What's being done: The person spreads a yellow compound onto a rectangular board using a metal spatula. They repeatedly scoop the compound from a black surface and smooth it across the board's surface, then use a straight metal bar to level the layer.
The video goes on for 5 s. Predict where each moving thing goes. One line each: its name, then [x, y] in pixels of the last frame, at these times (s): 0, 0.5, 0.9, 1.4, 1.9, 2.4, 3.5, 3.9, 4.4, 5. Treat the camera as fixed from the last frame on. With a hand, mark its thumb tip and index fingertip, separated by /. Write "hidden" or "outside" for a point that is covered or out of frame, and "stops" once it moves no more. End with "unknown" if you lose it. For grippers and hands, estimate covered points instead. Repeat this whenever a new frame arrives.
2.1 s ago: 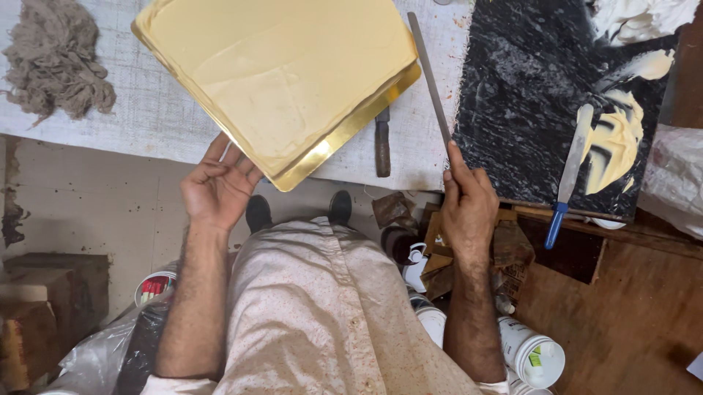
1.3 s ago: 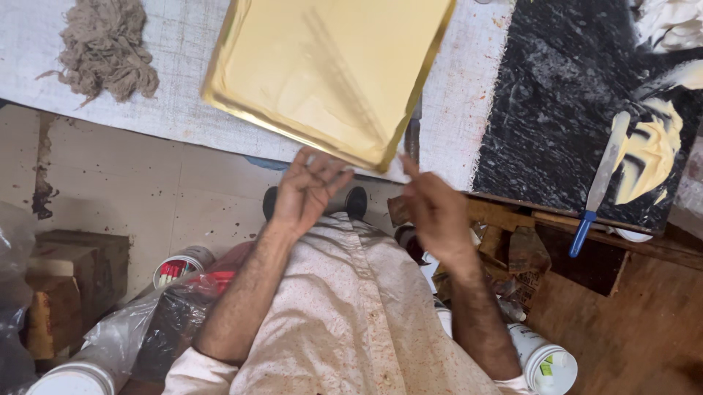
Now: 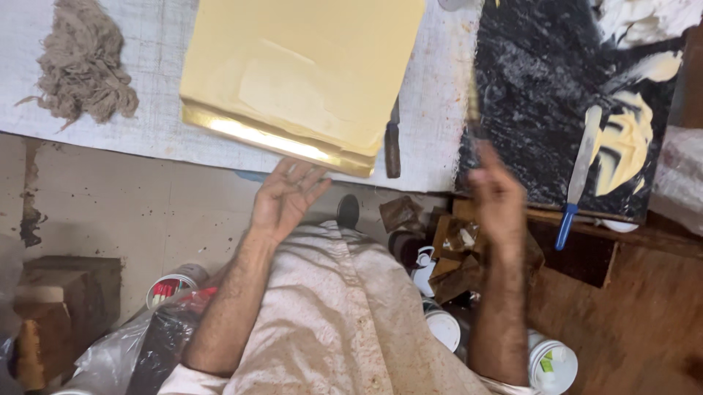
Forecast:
long metal palette knife with black handle: [476, 123] [506, 187] [456, 102] [371, 133] [490, 120] [515, 180] [397, 37] [319, 94] [387, 70] [382, 84]
left hand: [293, 187]/[298, 153] [241, 167]/[251, 131] [256, 171]/[267, 133] [266, 175]/[274, 134] [231, 143]/[239, 115] [203, 125]/[227, 100] [207, 141]/[232, 113] [212, 143]/[235, 114] [204, 140]/[233, 113] [208, 139]/[236, 109]
right hand: [475, 179]/[476, 164] [491, 224]/[504, 205] [463, 162]/[469, 135] [402, 189]/[391, 159] [484, 181]/[493, 157] [501, 209]/[516, 192] [426, 102]/[421, 76] [363, 141]/[350, 118] [410, 133]/[404, 103] [412, 139]/[405, 111]

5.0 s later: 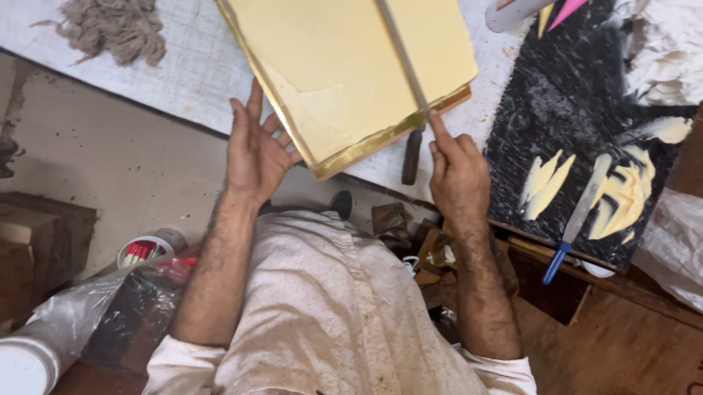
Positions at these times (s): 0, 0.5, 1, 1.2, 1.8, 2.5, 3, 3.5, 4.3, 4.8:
long metal palette knife with black handle: [415, 86] [369, 118] [440, 113] [380, 133] [479, 124] [387, 140] [484, 117] [473, 111] [425, 119] [473, 123]
left hand: [232, 104]/[261, 79] [225, 102]/[260, 80] [223, 98]/[259, 75] [231, 99]/[265, 75] [227, 130]/[288, 118] [233, 121]/[289, 112] [239, 130]/[301, 118] [210, 117]/[282, 109] [267, 135]/[326, 134] [220, 116]/[295, 112]
right hand: [433, 146]/[432, 118] [407, 181]/[401, 150] [446, 173]/[450, 144] [405, 193]/[401, 165] [472, 187]/[484, 159] [412, 203]/[408, 174] [472, 179]/[481, 150] [472, 167]/[479, 138] [434, 186]/[432, 158] [470, 180]/[480, 152]

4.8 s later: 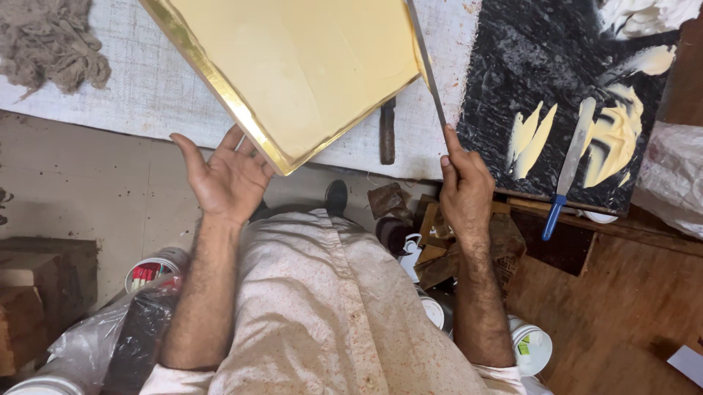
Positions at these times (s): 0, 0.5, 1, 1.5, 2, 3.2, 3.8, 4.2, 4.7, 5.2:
square yellow frosted cake on gold board: [288, 46] [298, 52] [288, 42] [308, 56] [304, 43] [269, 63] [307, 78] [292, 64] [297, 71] [297, 69]
long metal palette knife with black handle: [436, 99] [346, 139] [505, 137] [514, 172] [535, 168] [310, 109] [465, 150] [488, 188] [362, 135] [364, 169]
left hand: [171, 140]/[254, 120] [182, 139]/[261, 119] [190, 137]/[242, 114] [217, 144]/[240, 103] [211, 132]/[226, 101] [158, 134]/[203, 91] [138, 127]/[179, 86] [146, 155]/[201, 106] [146, 144]/[195, 90] [150, 134]/[197, 85]
right hand: [444, 157]/[448, 128] [382, 193]/[371, 165] [499, 193]/[502, 177] [507, 202]/[520, 189] [515, 202]/[530, 185] [375, 146]/[341, 130] [470, 220]/[475, 194] [479, 220]/[494, 193] [417, 179]/[391, 162] [421, 195]/[393, 182]

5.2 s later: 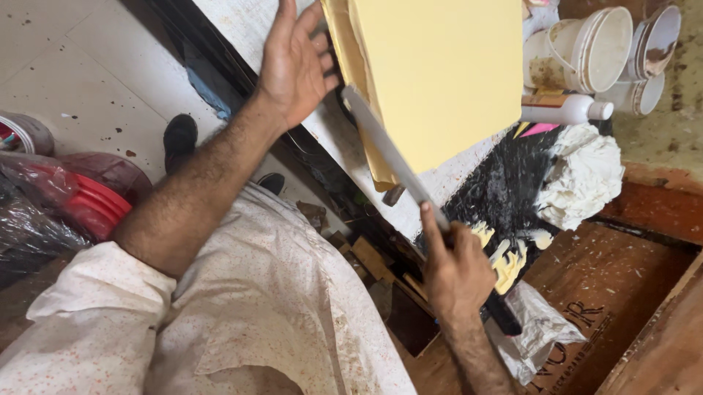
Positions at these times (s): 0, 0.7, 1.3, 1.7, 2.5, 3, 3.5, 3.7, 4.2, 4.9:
square yellow frosted cake on gold board: [434, 68] [410, 57] [426, 71] [438, 69] [389, 75] [414, 77] [443, 74] [439, 72] [423, 88] [406, 50]
long metal palette knife with black handle: [409, 179] [467, 243] [469, 170] [425, 115] [510, 237] [500, 256] [426, 146] [422, 155] [447, 215] [463, 255]
left hand: [280, 0]/outside outside [278, 16]/[319, 15] [290, 12]/[333, 6] outside [263, 25]/[306, 19] [294, 24]/[339, 10] [294, 14]/[334, 6] [279, 13]/[322, 10] [347, 132]/[352, 127]
right hand: [435, 228]/[430, 205] [432, 265]/[453, 251] [458, 230]/[467, 206] [455, 178]/[444, 150] [466, 263]/[486, 248] [466, 269]/[479, 258] [451, 200]/[443, 174] [450, 206]/[443, 184] [444, 272]/[454, 253] [428, 268]/[442, 261]

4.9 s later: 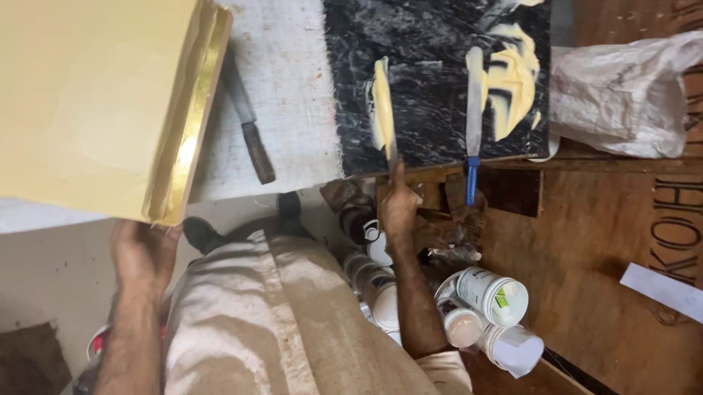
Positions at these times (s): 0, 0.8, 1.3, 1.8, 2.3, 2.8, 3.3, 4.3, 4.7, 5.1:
square yellow frosted cake on gold board: [71, 93] [61, 86] [115, 78] [70, 90] [87, 86] [89, 96] [100, 107] [35, 20] outside [44, 21]
long metal palette knife with black handle: [391, 148] [447, 84] stops
white triangular serrated scraper: hidden hidden outside outside outside outside outside [351, 56] [348, 69] [316, 151]
left hand: [140, 203]/[150, 188] [137, 194]/[118, 176] [141, 120]/[128, 98] [121, 145]/[103, 133] [128, 165]/[111, 158] [127, 165]/[109, 157] [124, 165]/[107, 158] [144, 180]/[120, 165] [89, 171]/[33, 115] [255, 167]/[261, 156]
right hand: [397, 179]/[403, 158] [336, 144]/[353, 117] [299, 116]/[309, 97] outside outside outside outside [298, 46]/[303, 36] [309, 66]/[306, 57] [286, 153]/[284, 146]

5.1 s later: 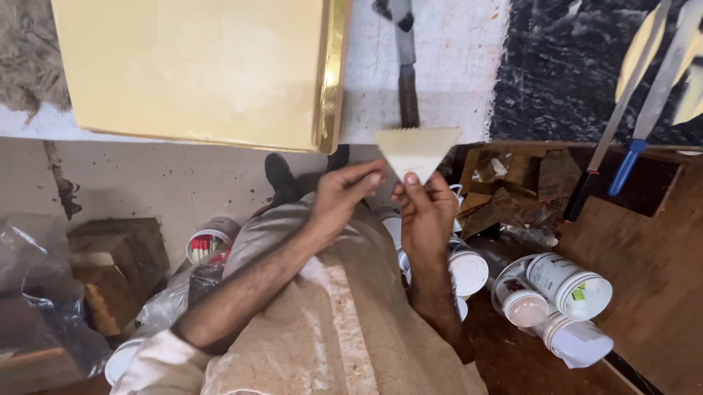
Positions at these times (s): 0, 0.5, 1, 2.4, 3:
square yellow frosted cake on gold board: [200, 42] [200, 42] [200, 42] [200, 42] [210, 0]
white triangular serrated scraper: [416, 149] [408, 177] [516, 180] [490, 79] outside
left hand: [373, 182]/[377, 167] [312, 152]/[314, 149] [412, 178]/[443, 136] [361, 187]/[358, 184] [209, 173]/[173, 114]
right hand: [411, 176]/[409, 167] [408, 201]/[406, 197] [515, 202]/[515, 198] [521, 103]/[517, 95] outside

